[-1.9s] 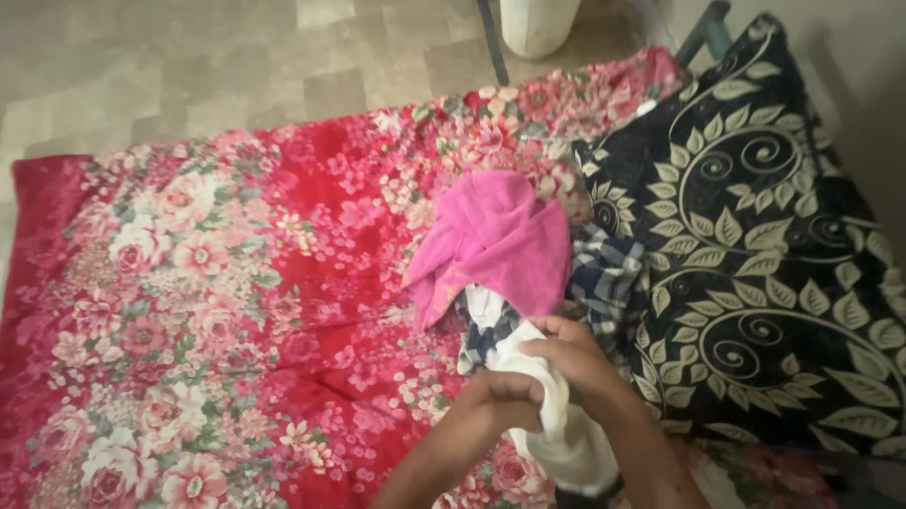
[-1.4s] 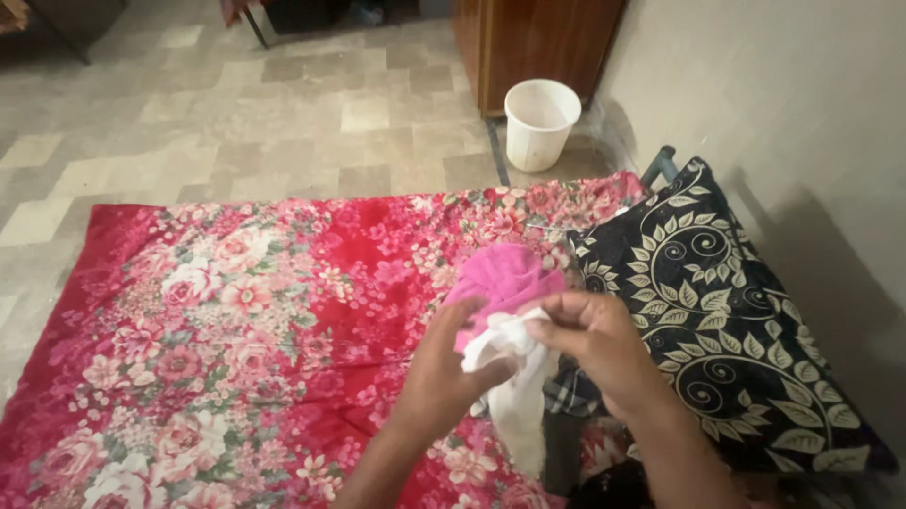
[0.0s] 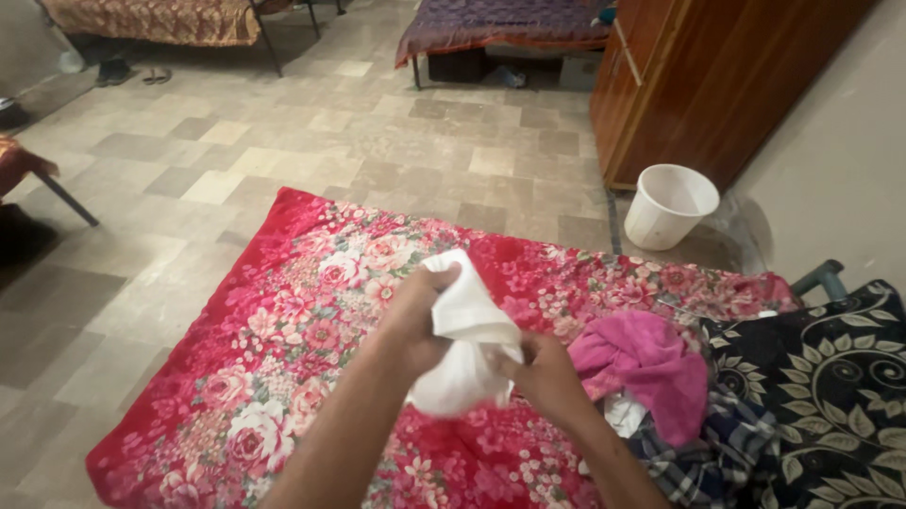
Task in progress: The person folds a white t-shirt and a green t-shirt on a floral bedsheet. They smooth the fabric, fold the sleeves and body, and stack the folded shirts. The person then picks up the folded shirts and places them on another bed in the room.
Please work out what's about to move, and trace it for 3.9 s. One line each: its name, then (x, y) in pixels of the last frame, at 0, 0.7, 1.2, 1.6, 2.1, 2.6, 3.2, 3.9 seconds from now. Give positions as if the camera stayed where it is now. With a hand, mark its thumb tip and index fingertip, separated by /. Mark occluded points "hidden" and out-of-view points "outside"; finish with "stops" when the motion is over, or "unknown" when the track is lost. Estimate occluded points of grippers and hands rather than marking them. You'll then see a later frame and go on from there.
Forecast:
white tank top: (464, 339) (412, 318) (388, 206) (350, 329) (392, 425) (386, 424) (403, 422) (400, 409)
left hand: (455, 268)/(467, 269) (318, 240)/(337, 241) (309, 145)/(333, 146) (276, 323)/(293, 329) (294, 497)/(284, 490) (363, 451)/(364, 427) (404, 340)/(395, 311) (399, 317)/(398, 305)
right hand: (492, 357)/(490, 351) (490, 323)/(487, 312) (519, 199)/(515, 188) (496, 372)/(488, 358) outside (398, 460)/(414, 433) (435, 354)/(449, 329) (423, 331)/(432, 318)

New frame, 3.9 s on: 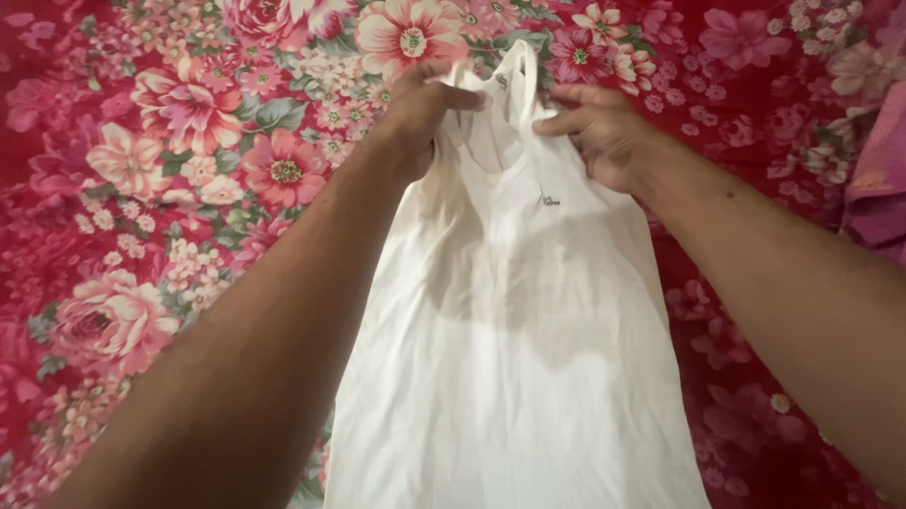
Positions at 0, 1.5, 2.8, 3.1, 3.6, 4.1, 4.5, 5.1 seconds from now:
white tank top: (510, 311) (518, 433) (552, 408) (556, 411) (462, 395) (415, 410) (424, 437) (421, 456)
left hand: (472, 103)/(456, 71) (484, 506)/(491, 468) (620, 301)/(641, 285) (619, 306)/(639, 300) (427, 318)/(445, 326) (334, 378)/(326, 349) outside/(353, 498) outside
right hand: (541, 131)/(544, 96) outside (648, 465)/(671, 452) (643, 498)/(660, 489) (493, 489)/(518, 450) (458, 498)/(486, 443) outside/(499, 492) outside

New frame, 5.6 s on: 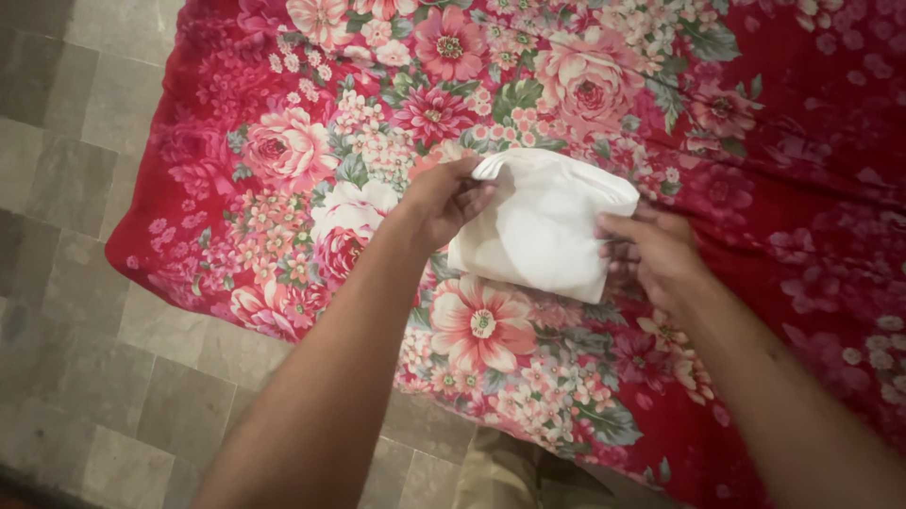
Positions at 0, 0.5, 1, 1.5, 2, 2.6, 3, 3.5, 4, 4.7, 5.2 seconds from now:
white tank top: (542, 226) (532, 222) (540, 213) (540, 213) (534, 218) (588, 257) (792, 334) hidden hidden (602, 324) (639, 320)
left hand: (473, 155)/(488, 163) (459, 164)/(447, 168) (549, 212)/(558, 167) (530, 203)/(527, 157) (489, 230)/(459, 218) (521, 271)/(524, 249) (396, 308)/(547, 224) outside/(406, 407) unknown
right hand: (606, 220)/(600, 220) (598, 196)/(609, 203) (543, 227)/(564, 183) (565, 221)/(623, 179) (565, 231)/(584, 214) (632, 270)/(610, 234) outside/(828, 185) unknown

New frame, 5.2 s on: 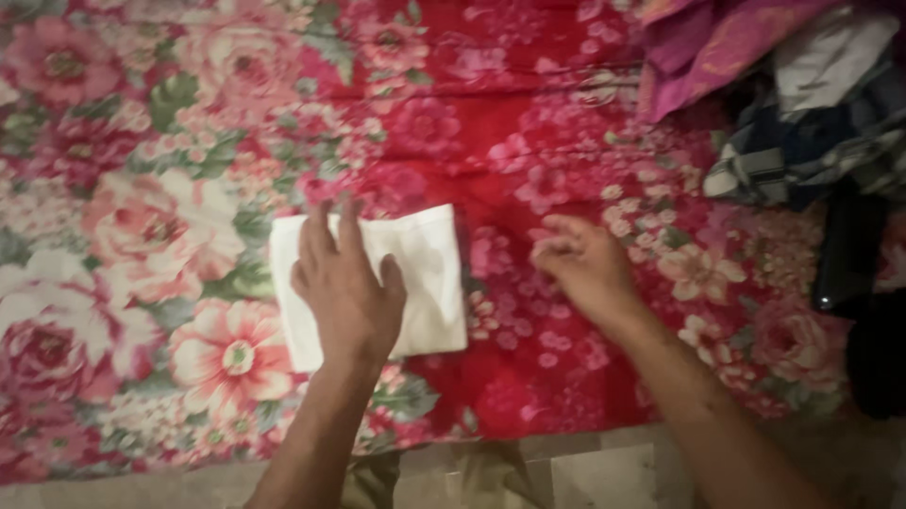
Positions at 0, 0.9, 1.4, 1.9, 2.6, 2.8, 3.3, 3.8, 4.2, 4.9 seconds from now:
white tank top: (385, 286) (366, 298) stops
white t-shirt: (828, 59) (814, 62) (717, 113) (708, 198) outside hidden hidden hidden hidden hidden
left hand: (387, 263)/(348, 201) (579, 173)/(576, 151) (622, 224)/(606, 217) (580, 422)/(565, 410) unknown
right hand: (541, 251)/(547, 219) (767, 122)/(777, 131) (586, 314)/(584, 321) (750, 231)/(684, 210) (22, 465)/(89, 462) unknown

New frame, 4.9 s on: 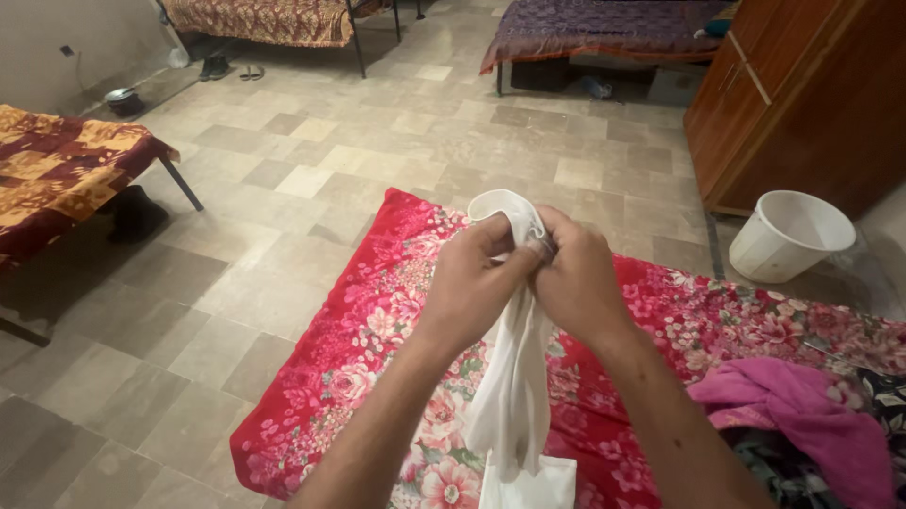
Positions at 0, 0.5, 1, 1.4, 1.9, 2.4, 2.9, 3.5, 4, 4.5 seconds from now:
white t-shirt: (512, 353) (501, 317) (374, 321) (364, 285) (413, 249) (401, 250) (423, 260) (403, 248) (399, 240) (413, 241)
left hand: (528, 247)/(537, 242) (491, 300)/(491, 295) (427, 256)/(443, 240) (373, 271)/(395, 243) (355, 229)/(355, 232) (341, 198)/(350, 183) (334, 137)/(356, 147) (322, 108)/(343, 115) (304, 124)/(333, 120) (305, 107)/(324, 95)
right hand: (530, 249)/(511, 221) (531, 220)/(513, 212) (410, 271)/(408, 237) (388, 201)/(385, 208) (466, 159)/(471, 168) (549, 157)/(545, 151) (526, 180)/(527, 163) (539, 177)/(521, 173) (550, 130)/(532, 120) (526, 147)/(506, 123)

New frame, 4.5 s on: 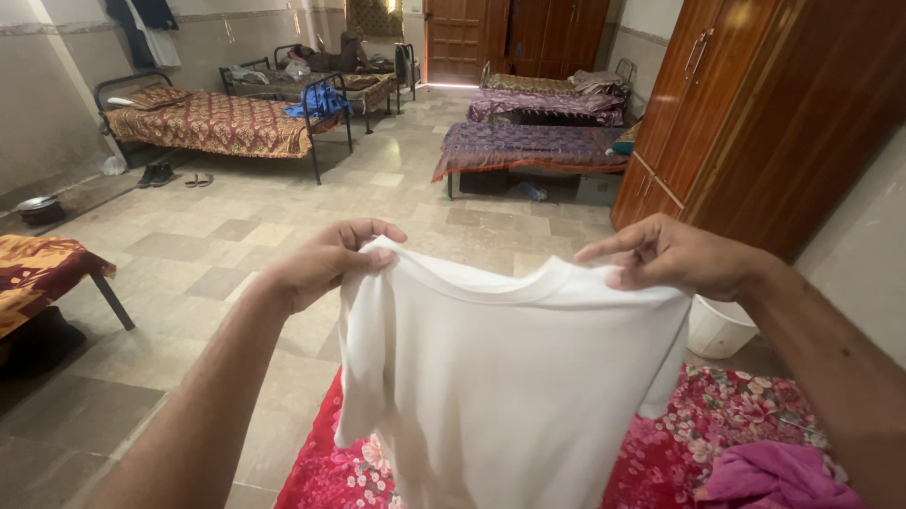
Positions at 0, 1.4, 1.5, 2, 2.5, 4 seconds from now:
white t-shirt: (507, 385) (483, 337) (485, 344) (468, 329) (457, 322) (472, 269)
left hand: (389, 256)/(400, 242) (495, 219)/(482, 213) (491, 220)/(479, 219) (480, 195)/(473, 189) (501, 176)/(491, 169) (406, 136)/(398, 131)
right hand: (610, 288)/(580, 265) (509, 234)/(489, 216) (510, 231)/(492, 212) (551, 268)/(531, 258) (503, 280)/(501, 268) (602, 212)/(605, 227)

